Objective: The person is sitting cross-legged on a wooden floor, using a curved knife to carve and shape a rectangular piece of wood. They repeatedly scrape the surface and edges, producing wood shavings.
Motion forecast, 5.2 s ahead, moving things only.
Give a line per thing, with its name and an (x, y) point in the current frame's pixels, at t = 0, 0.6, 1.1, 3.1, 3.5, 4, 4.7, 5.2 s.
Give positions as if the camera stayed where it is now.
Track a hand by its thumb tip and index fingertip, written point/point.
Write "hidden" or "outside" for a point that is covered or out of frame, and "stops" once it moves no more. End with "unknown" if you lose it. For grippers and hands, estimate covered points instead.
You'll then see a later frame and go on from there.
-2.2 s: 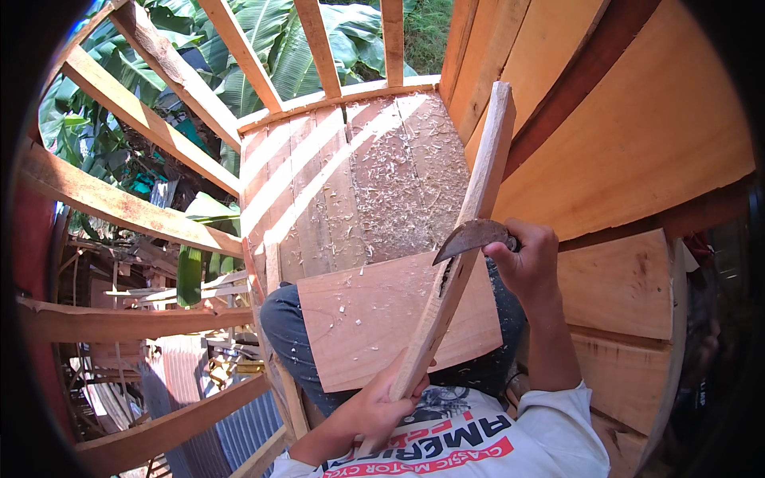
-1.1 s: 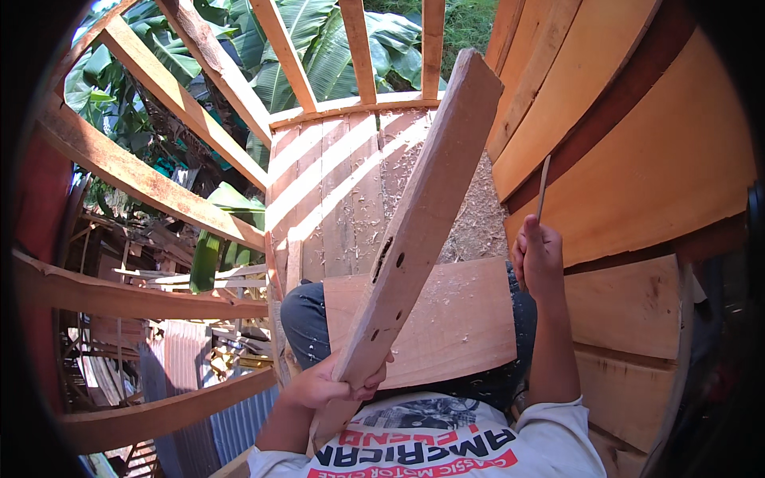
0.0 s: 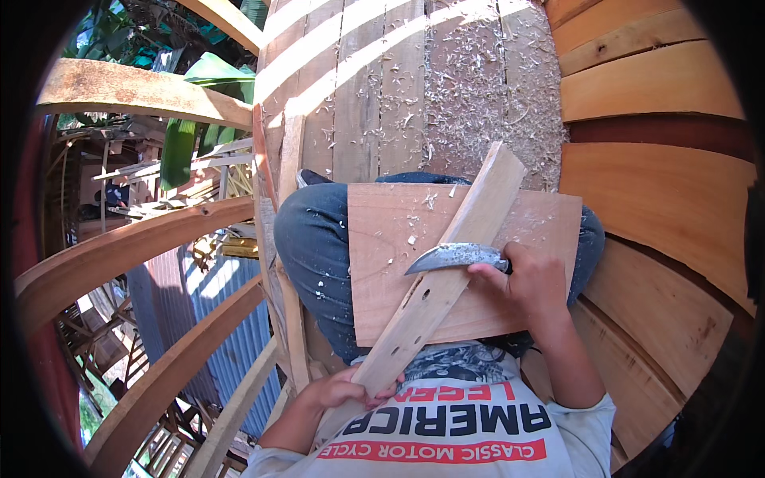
wooden slat with holes: (428, 296) (437, 307) (449, 301) (439, 295) (436, 293) (434, 291) (430, 285) (427, 285)
curved knife: (470, 255) (469, 296) (499, 270) (632, 144) (489, 263) (525, 178) (474, 241) (479, 241)
left hand: (365, 402)/(403, 379) (376, 407)/(399, 376) (383, 406)/(398, 377) (381, 402)/(394, 375) (381, 401)/(395, 372) stops
right hand: (474, 265)/(512, 264) (467, 312)/(505, 309) (494, 287)/(538, 280) (616, 154)/(626, 201) (484, 276)/(522, 272) (523, 188)/(560, 206) (492, 237)/(522, 242) (488, 257)/(513, 259)

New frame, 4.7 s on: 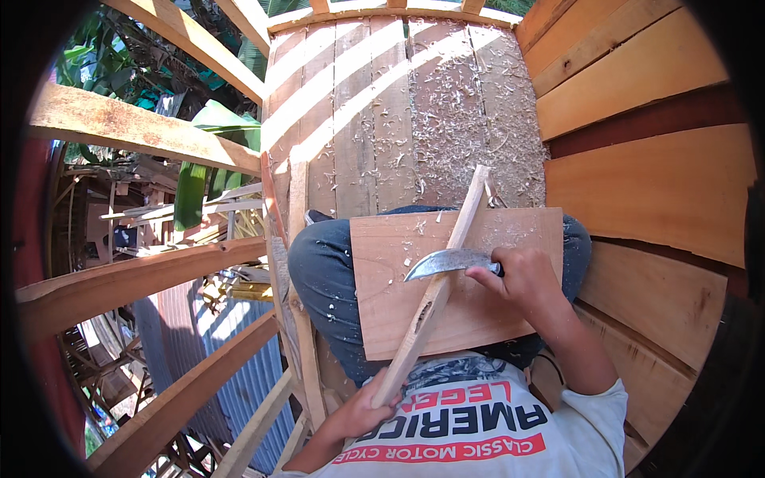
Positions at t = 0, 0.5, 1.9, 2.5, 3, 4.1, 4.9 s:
wooden slat with holes: (430, 306) (428, 306) (422, 305) (420, 300) (427, 304) (433, 309) (519, 245)
curved knife: (464, 259) (468, 259) (510, 187) (466, 237) (460, 256) (565, 200) (558, 230)
left hand: (390, 414)/(405, 380) (390, 414)/(405, 384) (383, 412)/(409, 386) (380, 406)/(406, 383) (379, 409)/(406, 385) (386, 414)/(409, 390) (473, 355)/(511, 316)
right hand: (478, 253)/(509, 256) (476, 271)/(502, 272) (531, 211)/(540, 220) (490, 253)/(505, 257) (492, 263)/(510, 262) (575, 222)/(577, 236) (539, 277)/(520, 267)

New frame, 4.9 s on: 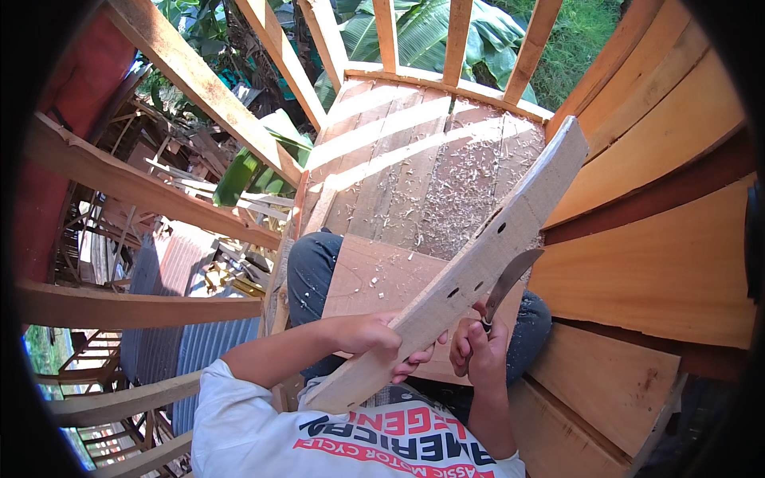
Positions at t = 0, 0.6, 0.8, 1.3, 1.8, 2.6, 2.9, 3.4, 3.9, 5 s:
wooden slat with holes: (460, 284) (497, 293) (495, 289) (471, 277) (454, 286) (456, 275) (446, 274) (444, 284) (415, 265) (452, 290)
curved knife: (502, 287) (544, 290) (523, 301) (470, 317) (476, 311) (452, 318) (458, 307) (479, 272) (478, 290) (516, 243)
left hand: (394, 355)/(440, 344) (414, 389)/(441, 373) (412, 377)/(436, 355) (403, 364)/(413, 325) (399, 377)/(398, 340) (383, 381)/(397, 344) (382, 381)/(392, 339) (379, 389)/(391, 353) (363, 379)/(389, 346) (368, 408)/(401, 379)
right hand: (473, 319)/(464, 311) (517, 307)/(498, 311) (514, 319)/(486, 329) (462, 329)/(484, 333) (464, 320)/(500, 312) (441, 329)/(473, 328) (445, 319)/(486, 316) (469, 281)/(505, 293) (468, 301)/(489, 318) (510, 261)/(519, 286)

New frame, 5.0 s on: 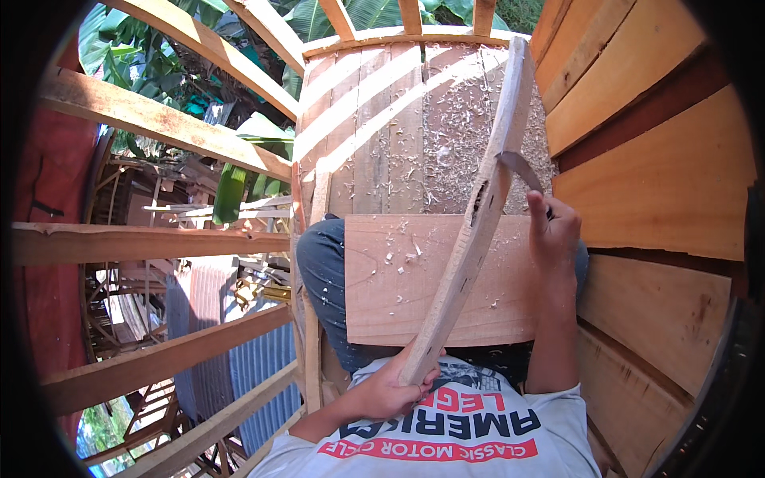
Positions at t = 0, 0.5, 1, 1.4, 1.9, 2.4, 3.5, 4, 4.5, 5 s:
wooden slat with holes: (472, 245) (451, 225) (490, 251) (451, 231) (458, 239) (451, 228) (478, 219) (482, 229) (488, 235) (453, 212)
curved knife: (528, 177) (458, 280) (557, 161) (493, 271) (459, 286) (522, 229) (496, 255) (583, 137) (501, 239) (477, 180)
left hand: (415, 394)/(442, 353) (407, 376)/(433, 330) (419, 392)/(441, 351) (406, 372)/(441, 332) (418, 377)/(448, 337) (412, 367)/(447, 327) (429, 357)/(422, 306) (425, 365)/(425, 320) (431, 361)/(442, 325) (413, 356)/(426, 312)
right hand: (527, 198)/(544, 223) (461, 287)/(500, 285) (551, 192)/(562, 220) (481, 285)/(504, 288) (454, 298)/(497, 289) (521, 243)/(534, 264) (486, 270)/(534, 253) (572, 157)/(583, 194) (492, 256)/(528, 255) (467, 195)/(513, 203)

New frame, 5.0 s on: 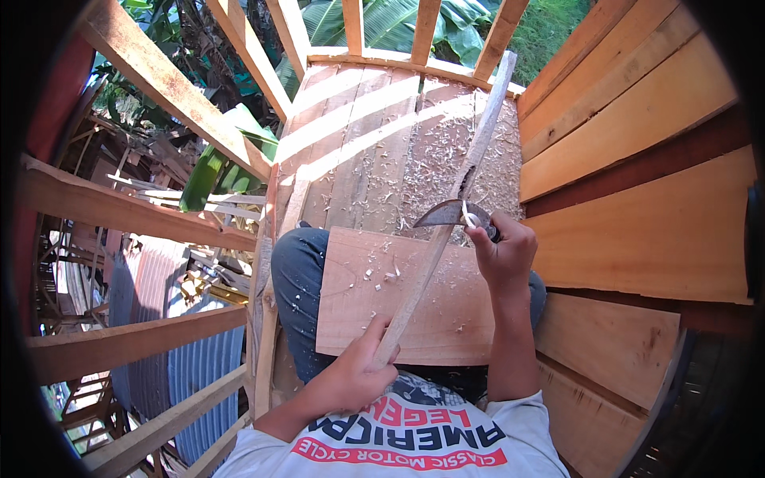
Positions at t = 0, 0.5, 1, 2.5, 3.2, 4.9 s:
wooden slat with holes: (439, 239) (435, 238) (451, 249) (340, 233) (386, 279) (394, 277)
curved knife: (466, 214) (428, 269) (462, 235) (551, 272) (570, 249) (424, 303)
left hand: (385, 369)/(400, 329) (384, 373)/(404, 331) (395, 378)/(413, 338) (486, 277)/(467, 233) (306, 312)/(298, 264) (370, 363)/(345, 341)
right hand: (458, 225)/(493, 239) (451, 247)/(478, 255) (489, 226)/(500, 244) (533, 286)/(521, 278) (544, 259)/(550, 268) (428, 310)/(461, 310)

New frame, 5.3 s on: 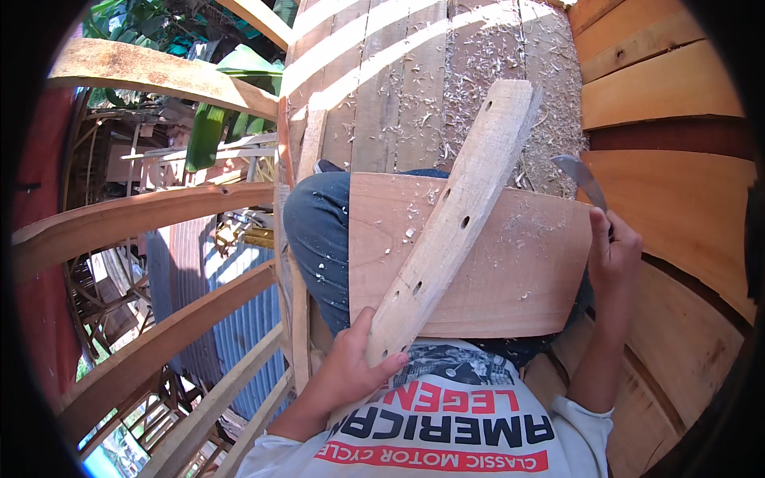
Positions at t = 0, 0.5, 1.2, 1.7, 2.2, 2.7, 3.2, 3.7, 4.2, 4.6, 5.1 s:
wooden slat with holes: (442, 245) (442, 239) (446, 241) (451, 242) (446, 243) (458, 248) (452, 247) (440, 252) (439, 257) (438, 262) (438, 249)
curved knife: (591, 188) (481, 257) (482, 271) (479, 285) (499, 236) (502, 255) (549, 157) (558, 182) (533, 182) (597, 151) (494, 234)
right hand: (582, 213)/(595, 238) (484, 274)/(525, 274) (496, 283)/(529, 288) (480, 301)/(523, 299) (512, 241)/(550, 246) (519, 260)/(549, 270) (548, 173)/(579, 203) (565, 200)/(585, 227) (531, 204)/(566, 224) (595, 181)/(606, 214) (496, 250)/(542, 247)

